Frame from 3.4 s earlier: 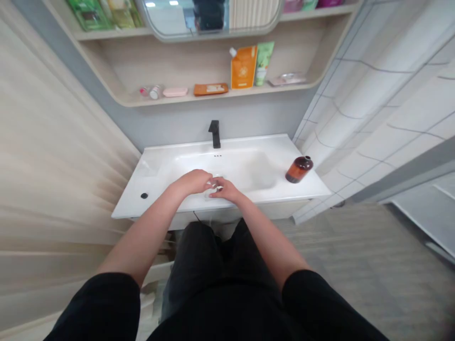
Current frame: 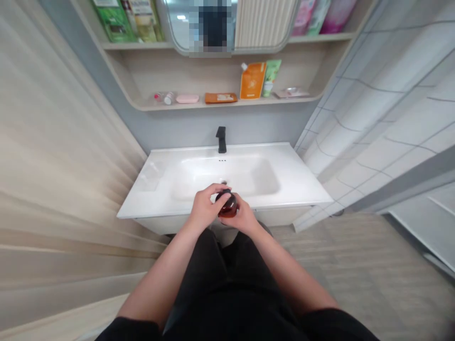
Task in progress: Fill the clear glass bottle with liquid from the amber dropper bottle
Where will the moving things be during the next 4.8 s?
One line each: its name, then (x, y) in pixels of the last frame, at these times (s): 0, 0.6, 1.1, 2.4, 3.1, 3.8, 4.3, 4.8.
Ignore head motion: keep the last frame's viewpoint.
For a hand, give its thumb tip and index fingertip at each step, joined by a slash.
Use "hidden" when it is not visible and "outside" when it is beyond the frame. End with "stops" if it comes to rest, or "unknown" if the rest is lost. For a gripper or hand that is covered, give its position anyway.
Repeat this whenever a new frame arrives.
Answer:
amber bottle: (227, 206) (232, 207) (232, 208) (227, 210) (160, 193) (144, 197) stops
black bottle cap: (221, 196) (224, 200) (223, 201) (220, 203) (153, 186) (130, 187) stops
left hand: (228, 194)/(229, 189) (232, 200)/(231, 197) (233, 199)/(229, 199) (227, 204)/(225, 194) (169, 191)/(149, 181) (172, 195)/(169, 198) (158, 168)/(154, 164) (158, 166)/(153, 167)
right hand: (219, 218)/(223, 197) (220, 216)/(226, 198) (221, 216)/(226, 198) (217, 223)/(221, 200) (233, 194)/(234, 186) (249, 189)/(250, 184) (249, 190)/(248, 188) (249, 190)/(249, 188)

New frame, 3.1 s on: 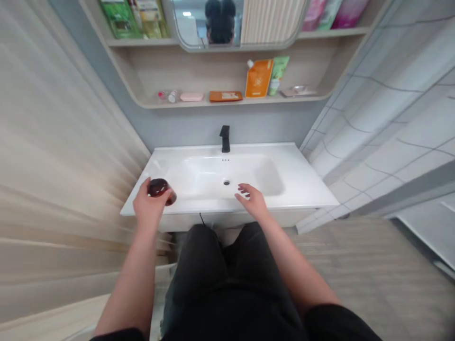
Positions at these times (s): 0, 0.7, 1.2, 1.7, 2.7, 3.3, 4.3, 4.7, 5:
amber bottle: (162, 192) (144, 196) stops
black bottle cap: (155, 185) (132, 185) stops
clear glass bottle: (154, 176) (154, 176) (157, 174) (159, 173) (225, 189) (226, 188) (229, 190) stops
white pump top with tube: hidden hidden hidden hidden (221, 181) (222, 179) (223, 180) (217, 180) (212, 177)
left hand: (171, 190)/(151, 179) (174, 195)/(171, 197) (160, 167)/(156, 163) (161, 165)/(155, 165) (228, 185)/(224, 180) (228, 185)/(222, 179) (227, 184)/(225, 178) (224, 181)/(217, 181) (217, 180)/(214, 177)
right hand: (235, 195)/(236, 186) (251, 189)/(252, 184) (251, 191)/(251, 189) (252, 191)/(251, 189) (222, 195)/(225, 184) stops

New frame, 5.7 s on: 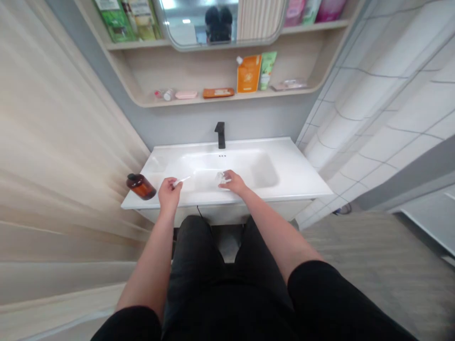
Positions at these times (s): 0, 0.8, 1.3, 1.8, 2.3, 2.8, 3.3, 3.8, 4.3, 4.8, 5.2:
amber bottle: (141, 187) (141, 187) (141, 187) (155, 188) (172, 190) (230, 216) (230, 220) (233, 220) (234, 216) (233, 210) (229, 206)
black bottle cap: (132, 178) (132, 178) (132, 178) (145, 177) (160, 176) (224, 204) (199, 197) (178, 192) (161, 188) (150, 190) (144, 191)
clear glass bottle: (224, 179) (226, 178) (283, 172) (300, 174) (296, 176) stops
white pump top with tube: (176, 183) (155, 195) hidden hidden hidden hidden hidden hidden hidden (158, 193) (158, 193)
left hand: (181, 183)/(176, 181) (161, 202)/(161, 192) (164, 198)/(161, 190) unknown
right hand: (219, 187)/(223, 176) (219, 184)/(225, 174) (272, 173)/(286, 168) (289, 174)/(316, 170) (227, 209)/(231, 188) (223, 237)/(223, 203) (220, 235)/(224, 213) (221, 236)/(225, 210) (225, 231)/(229, 206) (223, 225)/(228, 200) (218, 221)/(227, 195)

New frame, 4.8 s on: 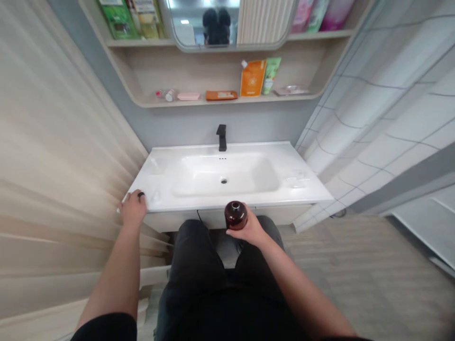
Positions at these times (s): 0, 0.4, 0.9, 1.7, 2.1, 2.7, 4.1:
amber bottle: (236, 216) (233, 212) (224, 199) (204, 172) (207, 173) (211, 174) (210, 176)
clear glass bottle: (296, 180) (296, 180) (296, 180) (284, 175) (229, 176) (228, 179) (227, 180)
right hand: (226, 231)/(232, 206) (221, 227)/(230, 200) (235, 218)/(245, 185) (272, 179)/(284, 169) (225, 182)/(229, 169) (226, 185)/(228, 173) (225, 188)/(226, 175)

